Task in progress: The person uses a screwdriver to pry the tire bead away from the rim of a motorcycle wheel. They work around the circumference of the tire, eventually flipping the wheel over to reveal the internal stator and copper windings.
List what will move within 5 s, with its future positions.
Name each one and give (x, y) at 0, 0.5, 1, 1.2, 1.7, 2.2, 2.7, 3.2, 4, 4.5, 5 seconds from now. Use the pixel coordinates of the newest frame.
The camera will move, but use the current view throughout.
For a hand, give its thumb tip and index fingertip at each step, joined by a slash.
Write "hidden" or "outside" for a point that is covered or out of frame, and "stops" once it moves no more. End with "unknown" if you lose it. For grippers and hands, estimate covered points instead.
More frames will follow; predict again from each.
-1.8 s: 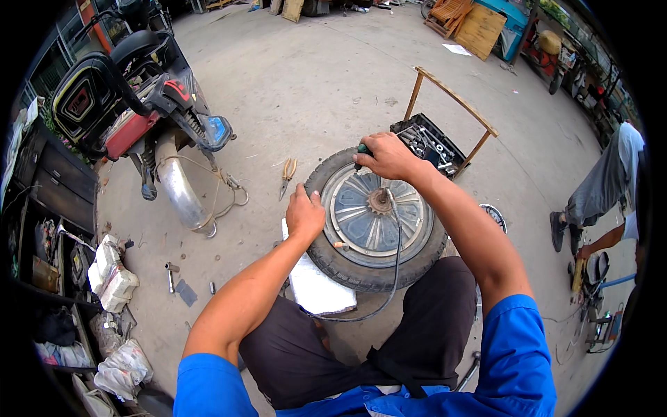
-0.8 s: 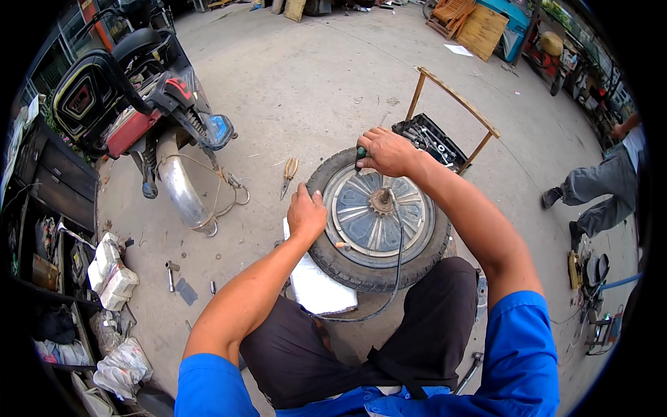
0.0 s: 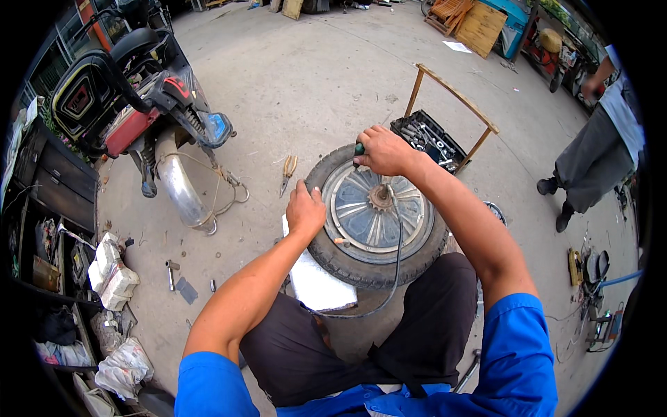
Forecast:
green-handled screwdriver: (360, 149) (360, 138) (338, 169) (337, 169) (336, 172) (336, 172) (337, 173) (337, 153) (412, 245) (373, 208) (354, 201)
right hand: (356, 161)/(366, 147) (356, 154)/(359, 141) (341, 183)/(336, 170) (339, 184)/(332, 169) (338, 185)/(334, 169) (332, 184)/(345, 171) (333, 186)/(347, 171) (333, 166)/(339, 155) (405, 260)/(416, 253) (363, 213)/(366, 229) (345, 209)/(362, 210)

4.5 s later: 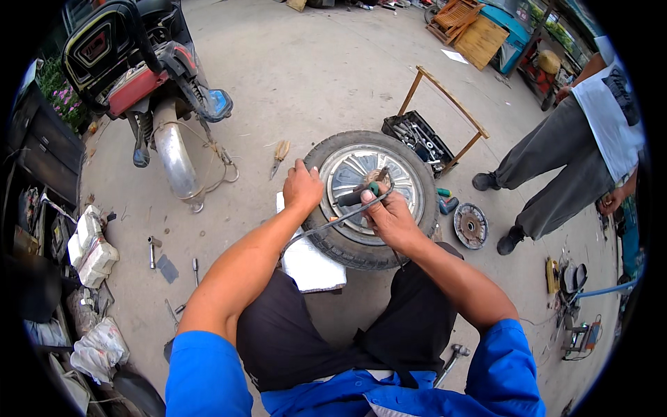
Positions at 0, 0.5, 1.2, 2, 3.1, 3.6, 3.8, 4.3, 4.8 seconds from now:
green-handled screwdriver: (372, 189) (351, 184) (340, 188) (339, 189) (381, 205) (374, 209) (363, 213) (365, 216) (359, 219)
right hand: (363, 192)/(363, 209) (342, 191)/(357, 194) (333, 198)/(347, 196) (327, 195)/(325, 194) (373, 212)/(373, 216) (367, 219)/(368, 218) (364, 225)/(364, 221) (360, 232)/(365, 224) (351, 228)/(349, 226)

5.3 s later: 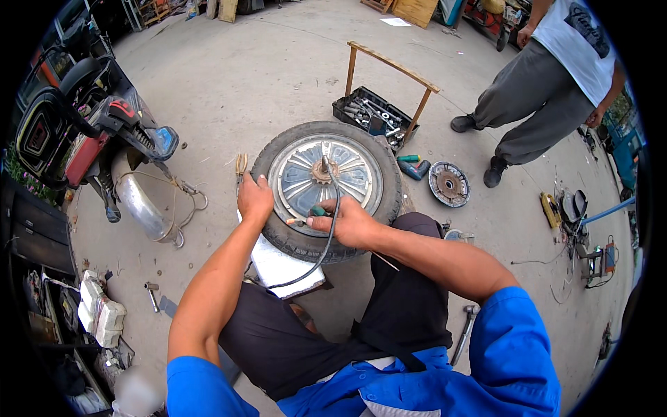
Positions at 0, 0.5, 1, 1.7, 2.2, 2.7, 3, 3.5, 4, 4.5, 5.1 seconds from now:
motorcycle hub-motor wheel with tire: (325, 188) (325, 189) (325, 189) (317, 188) (312, 187) (309, 184) (309, 185) (320, 188) stops
green-handled screwdriver: (318, 212) (324, 206) (367, 191) (363, 194) (350, 199) (342, 196) (342, 195) (356, 198) (383, 163) (379, 162) (375, 162)
right hand: (309, 222)/(313, 220) (318, 221)/(326, 216) (363, 202)/(368, 200) (358, 206)/(361, 201) (348, 210)/(354, 207) (341, 211)/(342, 204) (341, 210)/(344, 203) (351, 210)/(356, 206) (375, 172)/(381, 170) (371, 172)/(379, 171) (367, 172)/(375, 174)

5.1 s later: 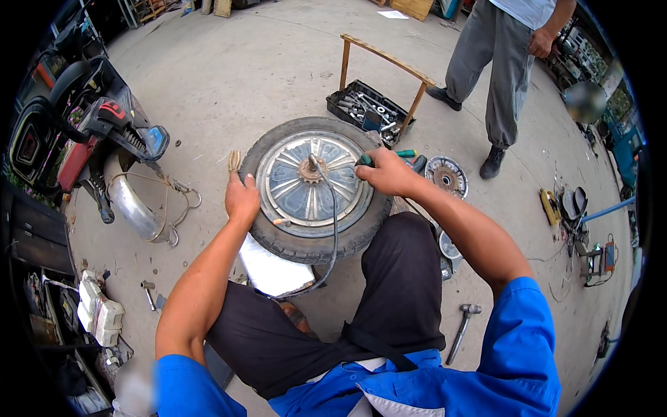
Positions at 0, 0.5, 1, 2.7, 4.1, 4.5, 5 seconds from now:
green-handled screwdriver: (366, 160) (368, 160) (373, 133) (355, 132) (398, 114) (458, 240) hidden
right hand: (358, 169)/(365, 171) (358, 169)/(364, 174) (361, 142)/(375, 139) (343, 143)/(349, 147) (385, 118)/(393, 125) (448, 237)/(448, 248) (434, 306)/(432, 315)

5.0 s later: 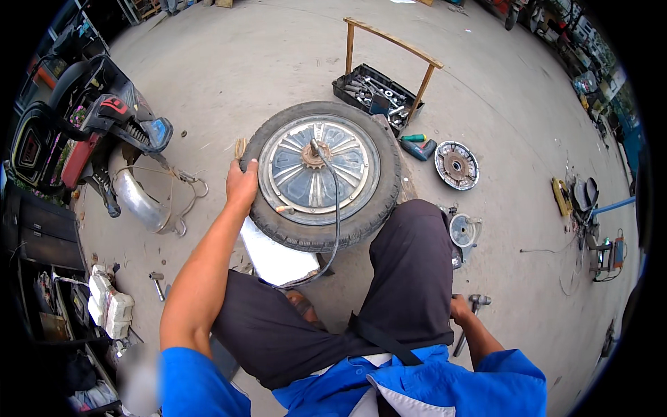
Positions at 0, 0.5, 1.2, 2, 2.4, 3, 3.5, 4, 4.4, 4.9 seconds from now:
motorcycle hub-motor wheel with tire: (320, 173) (317, 174) (322, 173) (322, 173) (320, 165) (336, 158) (360, 210) (361, 211) (362, 208) (372, 209)
left hand: (253, 160)/(244, 159) (251, 159)/(244, 161) (255, 158)/(249, 158) (260, 156)/(260, 168) (256, 148)/(255, 155) (139, 148)/(179, 141) (209, 208)/(218, 148) (222, 241)/(211, 155) (216, 248)/(197, 167) (207, 241)/(194, 167)
right hand: (444, 296)/(441, 305) (432, 307)/(431, 316) (438, 312)/(446, 314) (371, 137)/(395, 152) (373, 132)/(398, 148) (468, 94)/(449, 99) (506, 128)/(496, 148) (524, 148)/(497, 113) (519, 161)/(499, 126) (517, 160)/(495, 123)

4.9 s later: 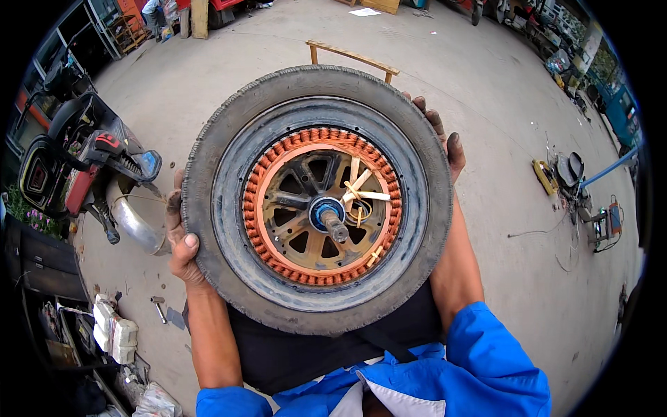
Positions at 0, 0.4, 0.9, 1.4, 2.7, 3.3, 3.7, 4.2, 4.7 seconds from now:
motorcycle hub-motor wheel with tire: (318, 201) (318, 203) (317, 205) (317, 206) (320, 214) (329, 213) stops
left hand: (191, 242)/(178, 185) (189, 236)/(180, 183) (190, 230)/(184, 180) (192, 232)/(183, 180) (206, 220)/(201, 177) (215, 213)/(213, 176) (215, 217)/(212, 179) (217, 225)/(213, 183) (221, 228)/(218, 188)
right hand: (461, 140)/(431, 111) (454, 134)/(424, 105) (455, 128)/(425, 106) (457, 127)/(427, 102) (449, 117)/(420, 102) (435, 118)/(406, 109) (431, 122)/(402, 113) (431, 128)/(403, 118) (428, 124)/(399, 118)

